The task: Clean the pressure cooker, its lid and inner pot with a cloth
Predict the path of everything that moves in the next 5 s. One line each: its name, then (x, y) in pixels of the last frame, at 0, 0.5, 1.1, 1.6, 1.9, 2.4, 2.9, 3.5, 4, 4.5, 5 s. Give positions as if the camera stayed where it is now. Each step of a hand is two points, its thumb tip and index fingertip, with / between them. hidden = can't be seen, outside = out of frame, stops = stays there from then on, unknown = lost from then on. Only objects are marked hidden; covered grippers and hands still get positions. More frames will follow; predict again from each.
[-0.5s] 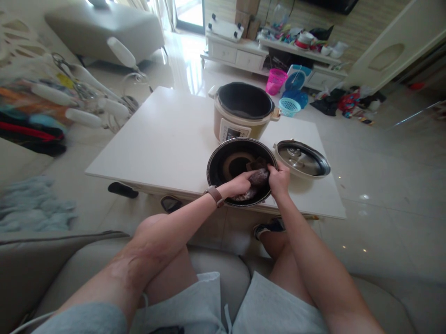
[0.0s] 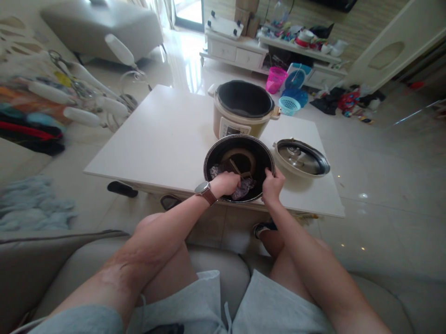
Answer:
gold inner pot with black interior: (239, 168) (237, 167) (245, 169) (238, 165) (237, 165) (245, 165) (246, 166) (256, 171) (258, 172) (254, 169) (249, 166)
purple-gray patterned cloth: (238, 185) (238, 181) (243, 181) (250, 179) (234, 179) (247, 181) (240, 178) (239, 176) (247, 165) (243, 180) (244, 181)
left hand: (233, 185)/(239, 188) (240, 189)/(247, 191) (238, 183)/(247, 182) (241, 187)/(252, 187) (231, 185)/(235, 186) (239, 183)/(252, 175) (226, 160)/(229, 150) (234, 160)/(242, 148) (238, 154)/(243, 149) (235, 152)/(241, 144) (227, 151)/(232, 143)
right hand: (266, 167)/(262, 164) (266, 166)/(266, 164) (271, 165)/(267, 161) (265, 168)/(262, 161) (264, 166)/(261, 159) (266, 167)/(265, 163) (266, 166)/(265, 162) (246, 185)/(238, 179) (243, 179)/(236, 166) (248, 189)/(237, 185) (251, 191)/(243, 188)

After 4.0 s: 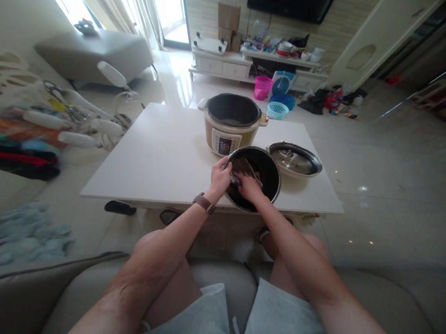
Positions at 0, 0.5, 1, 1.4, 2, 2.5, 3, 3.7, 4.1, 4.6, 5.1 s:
gold inner pot with black interior: (253, 178) (249, 176) (244, 173) (247, 174) (240, 176) (250, 174) (247, 172) (247, 174) (243, 175) (250, 176) (248, 173)
purple-gray patterned cloth: (242, 173) (240, 187) (241, 188) (230, 183) (236, 188) (235, 177) (245, 186) (241, 185) (240, 185) (233, 185) (244, 186)
left hand: (232, 163)/(236, 157) (229, 162)/(234, 153) (221, 161)/(226, 153) (222, 167)/(225, 156) (218, 161)/(226, 154) (224, 166)/(229, 157) (223, 166)/(226, 156) (223, 168)/(228, 152) (220, 167)/(228, 152) (226, 168)/(234, 155) (224, 165)/(232, 152)
right hand: (240, 186)/(232, 174) (246, 196)/(235, 193) (249, 197)/(241, 195) (232, 195)/(222, 187) (239, 196)/(236, 198) (234, 188)/(226, 181) (251, 194)/(246, 194) (242, 197)/(234, 195) (243, 196)/(237, 196) (235, 195)/(223, 187) (250, 196)/(242, 195)

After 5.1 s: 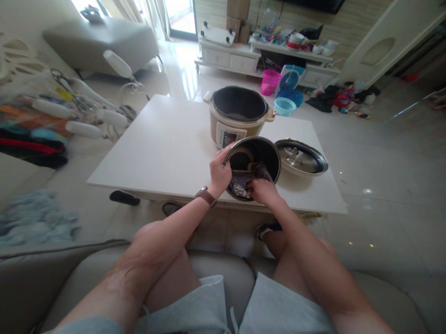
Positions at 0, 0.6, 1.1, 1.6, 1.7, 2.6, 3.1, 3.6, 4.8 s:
purple-gray patterned cloth: (247, 182) (241, 180) (242, 180) (240, 181) (245, 177) (247, 179) (238, 182) stops
left hand: (228, 159)/(236, 146) (227, 164)/(233, 151) (221, 160)/(233, 146) (231, 167)/(244, 159) (231, 167)/(244, 158) (228, 165)/(239, 157) (224, 163)/(230, 149) stops
right hand: (252, 191)/(245, 191) (241, 192)/(231, 187) (246, 190)/(239, 190) (237, 190)/(229, 184) (242, 188)/(232, 184) (251, 189)/(244, 188) (236, 194)/(226, 180) (244, 189)/(237, 187) (244, 190)/(234, 187)

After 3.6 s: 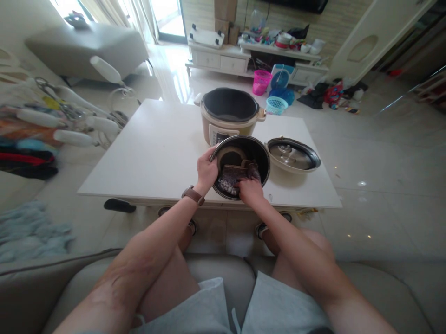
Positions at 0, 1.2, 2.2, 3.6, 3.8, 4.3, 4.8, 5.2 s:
gold inner pot with black interior: (240, 167) (241, 169) (239, 167) (237, 171) (236, 171) (230, 174) stops
purple-gray patterned cloth: (236, 178) (235, 180) (239, 168) (300, 153) (300, 151) (245, 148) (256, 146) (245, 147)
left hand: (217, 157)/(223, 146) (219, 160)/(224, 148) (215, 156)/(217, 152) (250, 188)/(242, 191) (245, 174)/(238, 181) (220, 152)/(217, 164) (224, 148)/(220, 161) (226, 148)/(227, 156)
right hand: (240, 189)/(232, 188) (240, 191)/(229, 188) (253, 174)/(246, 168) (304, 151)/(305, 148) (298, 151)/(302, 149) (248, 170)/(243, 157) (253, 157)/(251, 156) (247, 168)/(243, 149)

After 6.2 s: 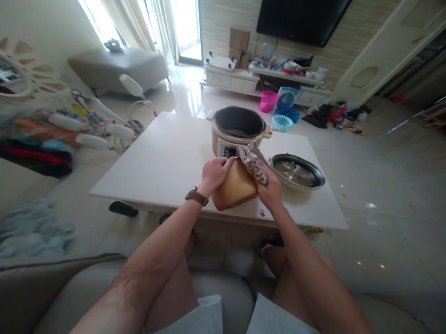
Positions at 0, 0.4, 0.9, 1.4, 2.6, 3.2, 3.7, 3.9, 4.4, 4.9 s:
gold inner pot with black interior: (236, 184) (239, 181) (233, 185) (242, 181) (243, 182) (241, 183) (244, 182) (240, 185) (248, 180) (238, 187)
purple-gray patterned cloth: (254, 161) (270, 168) (251, 164) (271, 169) (271, 167) (260, 161) (272, 166) (258, 162) (276, 168) (255, 164)
left hand: (232, 158)/(227, 171) (228, 160)/(215, 172) (234, 160)/(231, 169) (231, 159)/(219, 172) (236, 160)/(224, 171) (239, 160)/(230, 170) (237, 161)/(226, 172) (237, 162)/(231, 171) (236, 162)/(223, 174) (236, 163)/(232, 172)
right hand: (255, 178)/(254, 163) (265, 172)/(263, 175) (252, 183)/(247, 165) (267, 172)/(265, 176) (268, 172)/(265, 173) (261, 176)/(261, 163) (269, 172)/(266, 172) (257, 181)/(255, 164) (272, 172)/(269, 173) (256, 184)/(250, 166)

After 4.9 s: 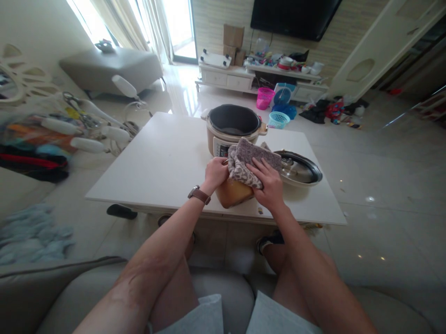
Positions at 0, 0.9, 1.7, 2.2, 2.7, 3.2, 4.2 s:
gold inner pot with black interior: (236, 186) (238, 183) (241, 180) (236, 185) (244, 180) stops
purple-gray patterned cloth: (251, 162) (255, 160) (272, 166) (250, 160) (275, 165) (255, 160) (259, 159)
right hand: (253, 182)/(246, 164) (257, 178)/(253, 163) (268, 171)/(266, 170) (254, 181)/(247, 164) (270, 171)/(268, 171) (260, 177)/(256, 161) (263, 175)/(260, 160)

